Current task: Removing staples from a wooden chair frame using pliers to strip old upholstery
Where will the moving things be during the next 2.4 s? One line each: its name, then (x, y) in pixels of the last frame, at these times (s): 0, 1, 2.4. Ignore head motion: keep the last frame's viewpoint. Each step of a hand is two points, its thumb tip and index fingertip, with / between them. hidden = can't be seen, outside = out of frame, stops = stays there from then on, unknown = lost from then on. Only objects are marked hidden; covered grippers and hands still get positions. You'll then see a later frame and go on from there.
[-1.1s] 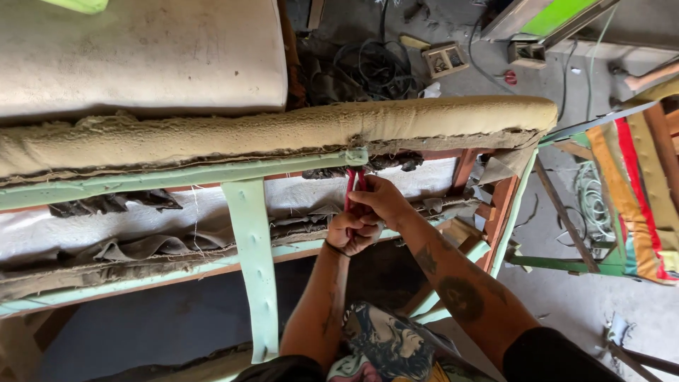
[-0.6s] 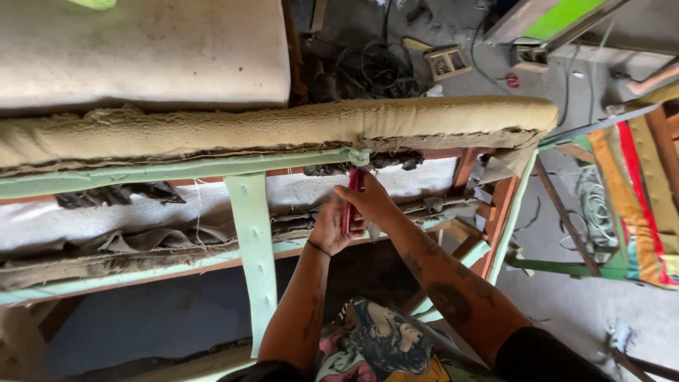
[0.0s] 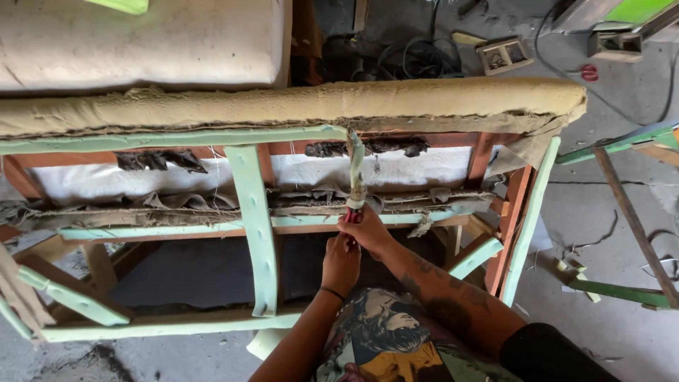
red-handled pliers: (353, 219) (380, 226) (409, 230)
mint green foam strip: (355, 161) (362, 163) (374, 161)
left hand: (356, 244)/(353, 242) (387, 234)/(386, 236) (411, 242)/(408, 243)
right hand: (336, 220)/(346, 212) (380, 221)/(377, 208) (411, 221)/(404, 228)

